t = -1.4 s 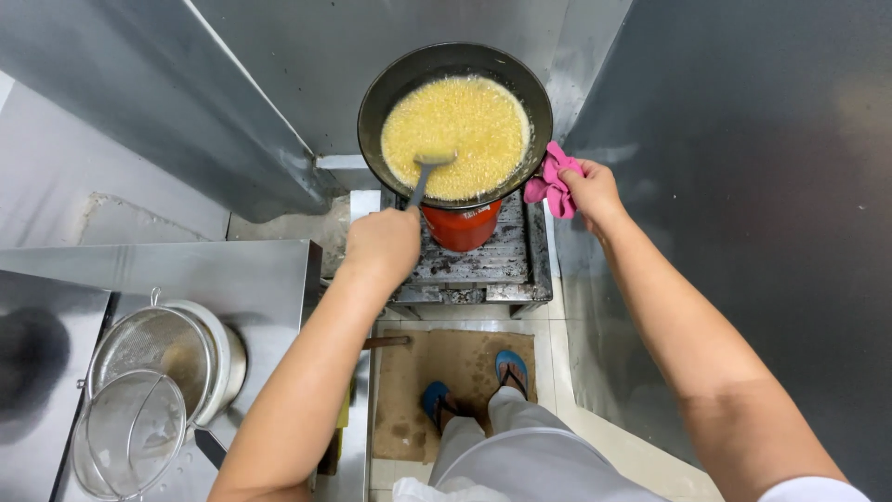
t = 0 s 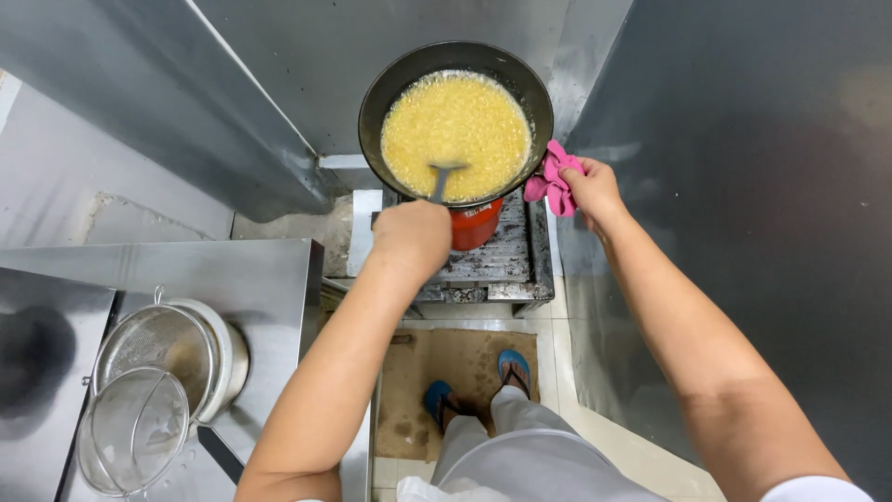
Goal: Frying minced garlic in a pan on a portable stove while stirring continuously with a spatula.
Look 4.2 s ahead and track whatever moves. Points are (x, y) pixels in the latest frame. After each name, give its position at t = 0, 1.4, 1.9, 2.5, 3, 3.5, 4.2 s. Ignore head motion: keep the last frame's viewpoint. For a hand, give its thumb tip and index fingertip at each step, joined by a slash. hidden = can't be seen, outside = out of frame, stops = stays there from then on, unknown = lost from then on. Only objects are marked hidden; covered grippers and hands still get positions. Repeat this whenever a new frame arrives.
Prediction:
gray slotted spatula: (440, 183) (450, 181) (452, 167) (397, 201) (408, 161) (389, 150) (426, 180)
pink cloth: (555, 180) (553, 180) (554, 180) (589, 192) (618, 317) (612, 408) (607, 416)
left hand: (429, 227)/(431, 232) (432, 229)/(436, 236) (436, 217)/(439, 219) (349, 244)/(356, 235) (381, 208)/(385, 191) (376, 184)/(376, 175) (386, 202)/(399, 198)
right hand: (562, 167)/(561, 162) (560, 169)/(558, 163) (562, 168)/(561, 161) (607, 178)/(605, 176) (639, 308)/(637, 308) (628, 397)/(626, 396) (622, 407)/(620, 407)

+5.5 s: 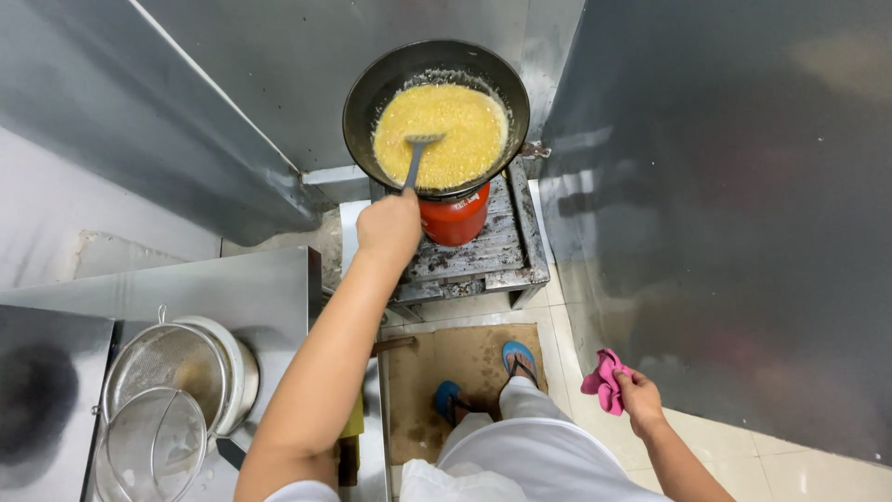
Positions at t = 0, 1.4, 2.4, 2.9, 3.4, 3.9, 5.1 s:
gray slotted spatula: (415, 159) (402, 147) (395, 162) (414, 161) (424, 159) (409, 187) (433, 197)
pink cloth: (605, 381) (601, 379) (600, 410) (624, 416) (672, 445) (680, 452) (669, 466)
left hand: (396, 218)/(405, 200) (389, 215)/(387, 195) (382, 225)/(383, 205) (410, 237)/(404, 211) (433, 243)/(418, 216) (413, 249)/(405, 228) (403, 229)/(404, 228)
right hand: (620, 369)/(615, 368) (611, 365)/(611, 367) (614, 398)/(609, 400) (639, 405)/(632, 403) (687, 433)/(681, 431) (694, 439)/(689, 439) (683, 454)/(680, 455)

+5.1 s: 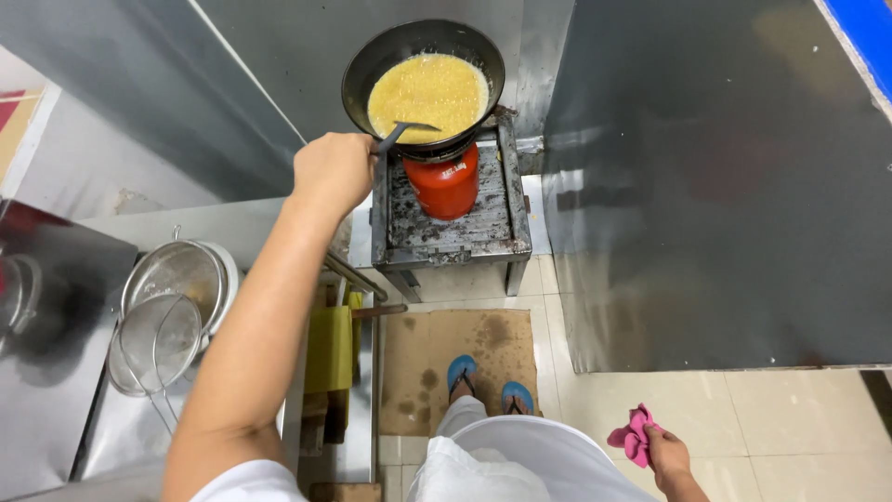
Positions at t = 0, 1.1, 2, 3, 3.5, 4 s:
gray slotted spatula: (397, 131) (410, 90) (401, 130) (405, 107) (410, 90) (376, 111)
pink cloth: (634, 435) (587, 474) (603, 458) (603, 465) (603, 457) (604, 450)
left hand: (369, 156)/(373, 160) (387, 121)/(390, 121) (370, 154)/(377, 153) (385, 137)/(385, 141) (389, 124)/(392, 119) (344, 153)/(357, 151)
right hand: (647, 423)/(646, 427) (602, 471)/(587, 468) (620, 451)/(615, 455) (620, 463)/(608, 463) unknown

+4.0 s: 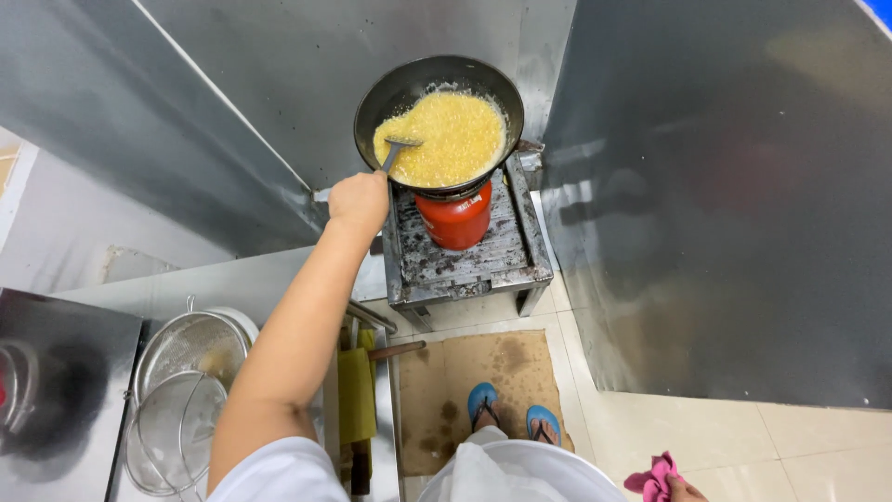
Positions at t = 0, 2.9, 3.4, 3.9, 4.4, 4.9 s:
gray slotted spatula: (393, 153) (418, 169) (436, 130) (397, 158) (398, 167) (416, 151)
left hand: (364, 199)/(375, 195) (395, 194)/(395, 200) (419, 164)/(421, 165) (374, 212)/(387, 195) (372, 186)/(371, 198) (381, 190)/(398, 183)

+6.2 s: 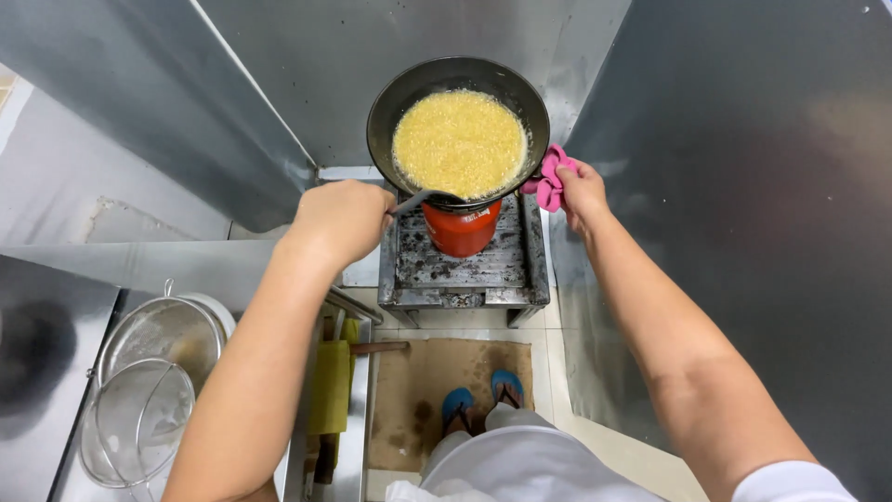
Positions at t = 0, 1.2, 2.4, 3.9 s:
gray slotted spatula: (418, 197) (448, 173) (452, 162) (421, 192)
left hand: (381, 217)/(382, 225) (422, 214)/(428, 221) (430, 201)/(436, 196) (388, 228)/(396, 223)

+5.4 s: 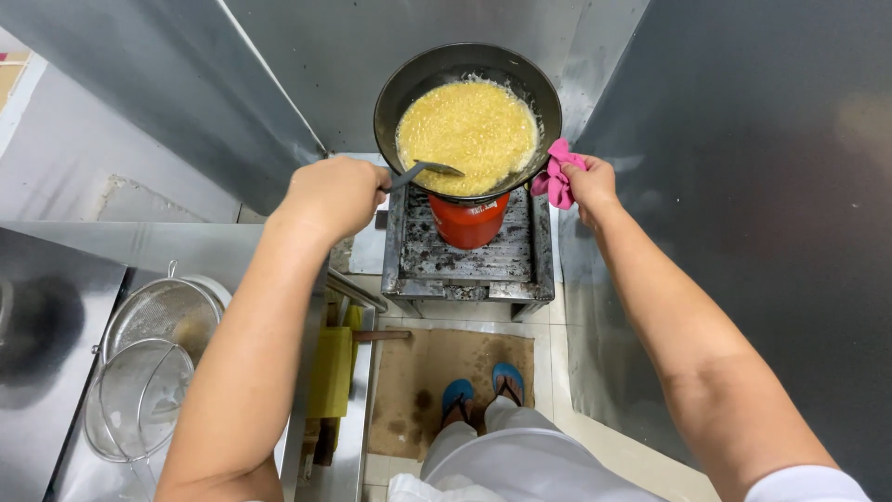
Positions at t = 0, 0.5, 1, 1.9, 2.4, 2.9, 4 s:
gray slotted spatula: (414, 170) (450, 163) (457, 152) (451, 150) (445, 150) (438, 154) (463, 178)
left hand: (375, 195)/(381, 196) (418, 209)/(423, 206) (434, 201)/(438, 202) (429, 201)/(434, 198) (430, 205)/(432, 201) (430, 208)/(432, 207) (452, 229)/(456, 229)

